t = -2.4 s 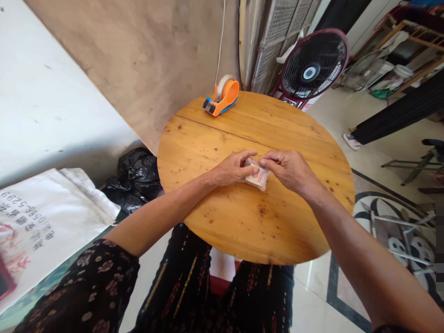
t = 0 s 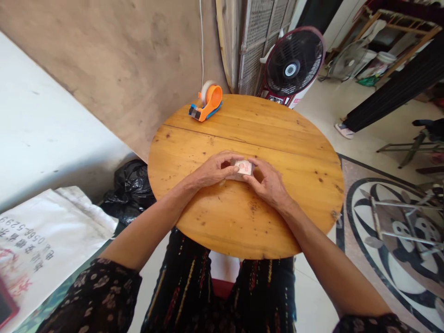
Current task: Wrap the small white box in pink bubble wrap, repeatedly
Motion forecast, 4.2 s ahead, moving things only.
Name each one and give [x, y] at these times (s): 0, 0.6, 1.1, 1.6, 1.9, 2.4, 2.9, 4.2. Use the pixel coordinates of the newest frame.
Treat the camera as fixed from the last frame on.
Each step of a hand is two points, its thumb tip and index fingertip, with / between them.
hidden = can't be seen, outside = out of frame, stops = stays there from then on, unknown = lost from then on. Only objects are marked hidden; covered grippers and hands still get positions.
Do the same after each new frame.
left hand: [239, 168]/[246, 159] [238, 177]/[248, 157] [237, 176]/[243, 146] [232, 177]/[237, 157] [234, 174]/[241, 159] [229, 180]/[236, 156] [238, 182]/[244, 161] [238, 176]/[244, 162]
right hand: [246, 176]/[248, 157] [249, 182]/[253, 158] [250, 182]/[259, 151] [249, 183]/[250, 163] [249, 179]/[248, 164] [250, 184]/[252, 160] [255, 181]/[255, 164] [260, 179]/[255, 168]

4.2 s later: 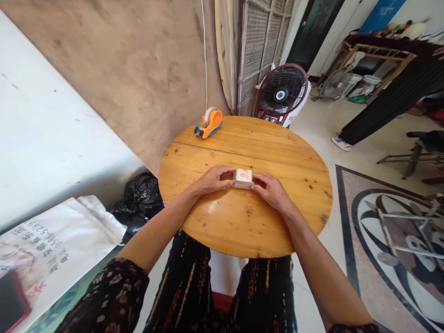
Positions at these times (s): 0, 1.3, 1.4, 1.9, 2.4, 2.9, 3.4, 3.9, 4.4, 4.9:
small white box: [243, 178] [246, 180] [246, 179] [244, 179] [243, 179] [243, 179] [243, 180] [243, 183] [243, 185] [242, 191]
left hand: [234, 183]/[239, 171] [238, 196]/[245, 172] [238, 197]/[246, 172] [231, 172]/[234, 165] [231, 175]/[237, 170] [231, 174]/[235, 172] [233, 172]/[235, 171] [246, 188]/[241, 163] [246, 190]/[245, 159] [239, 169]/[241, 157]

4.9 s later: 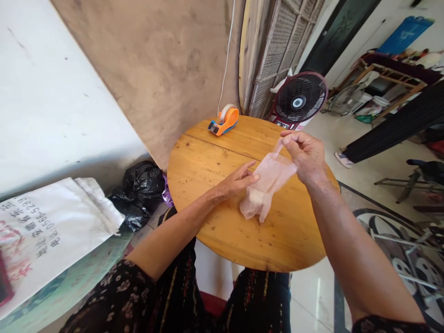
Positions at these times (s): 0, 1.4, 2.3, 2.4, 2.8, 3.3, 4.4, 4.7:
small white box: [255, 198] [256, 201] [256, 201] [256, 201] [256, 201] [256, 201] [271, 196] [309, 188]
pink bubble wrap sheet: [266, 183] [264, 197] [247, 180] [256, 186] [256, 182] [256, 200] stops
left hand: [260, 176]/[259, 162] [249, 182]/[262, 177] [255, 190]/[255, 185] unknown

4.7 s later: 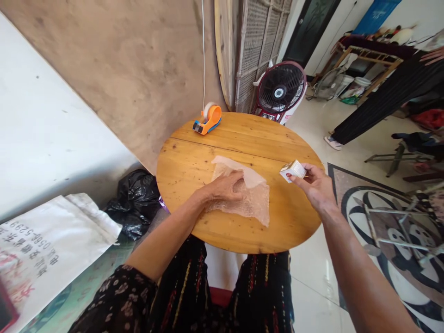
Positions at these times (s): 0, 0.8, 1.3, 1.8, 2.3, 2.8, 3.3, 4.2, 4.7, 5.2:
left hand: [241, 196]/[248, 181] [242, 196]/[249, 179] [240, 191]/[247, 180] [241, 193]/[241, 168] [239, 189]/[241, 175] [240, 191]/[241, 175] [239, 192]/[240, 175] [241, 196]/[242, 174] [242, 198]/[242, 174] [243, 190]/[244, 176]
right hand: [288, 177]/[293, 168] [253, 185]/[241, 172] [249, 177]/[246, 168] [249, 180]/[249, 165] [252, 184]/[249, 166] [252, 178]/[251, 167] [251, 180]/[252, 167] stops

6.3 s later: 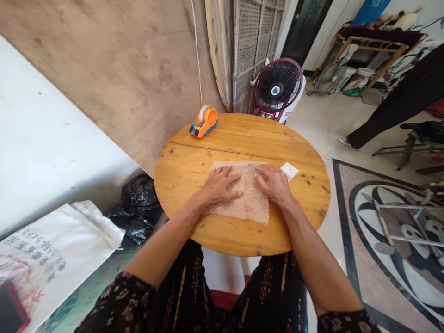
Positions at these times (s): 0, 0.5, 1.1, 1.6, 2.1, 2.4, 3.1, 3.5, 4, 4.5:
small white box: [289, 171] [286, 171] [285, 164] [247, 201] [243, 180] [238, 179] [237, 181] stops
left hand: [241, 194]/[240, 178] [241, 194]/[240, 178] [240, 194]/[241, 178] [239, 193]/[241, 178] [239, 194]/[239, 170] [239, 196]/[237, 167] [236, 198]/[237, 165] [235, 199]/[237, 168] [236, 199]/[238, 167] [234, 187]/[241, 165]
right hand: [257, 175]/[253, 170] [278, 171]/[289, 157] [284, 170]/[288, 150] [246, 204]/[232, 194] [240, 180]/[233, 170] [235, 183]/[232, 167] [236, 190]/[232, 171] [237, 189]/[233, 174] [236, 192]/[233, 174] [244, 177]/[239, 161]

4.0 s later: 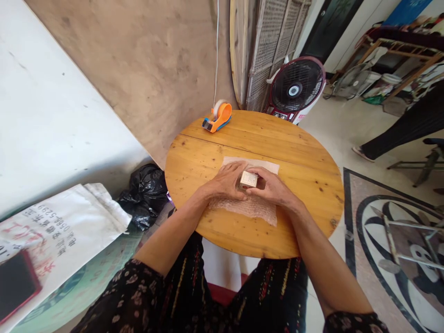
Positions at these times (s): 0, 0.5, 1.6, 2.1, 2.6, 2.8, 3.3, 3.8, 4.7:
pink bubble wrap sheet: [246, 193] [246, 193] [242, 195] [241, 188] [244, 182] [246, 178] [250, 177] stops
left hand: [245, 198]/[250, 166] [245, 186]/[255, 165] [249, 186]/[256, 174] [248, 186]/[251, 175] [245, 178]/[252, 176] [249, 175]/[256, 176] [244, 179]/[248, 175] [244, 176]/[246, 178] [246, 176]/[243, 178]
right hand: [247, 191]/[245, 173] [258, 177]/[253, 160] [246, 218]/[244, 176] [252, 211]/[245, 185] [258, 189]/[255, 192] [260, 177]/[257, 179] [260, 175]/[256, 175] [259, 177]/[257, 174] [257, 177]/[258, 181]

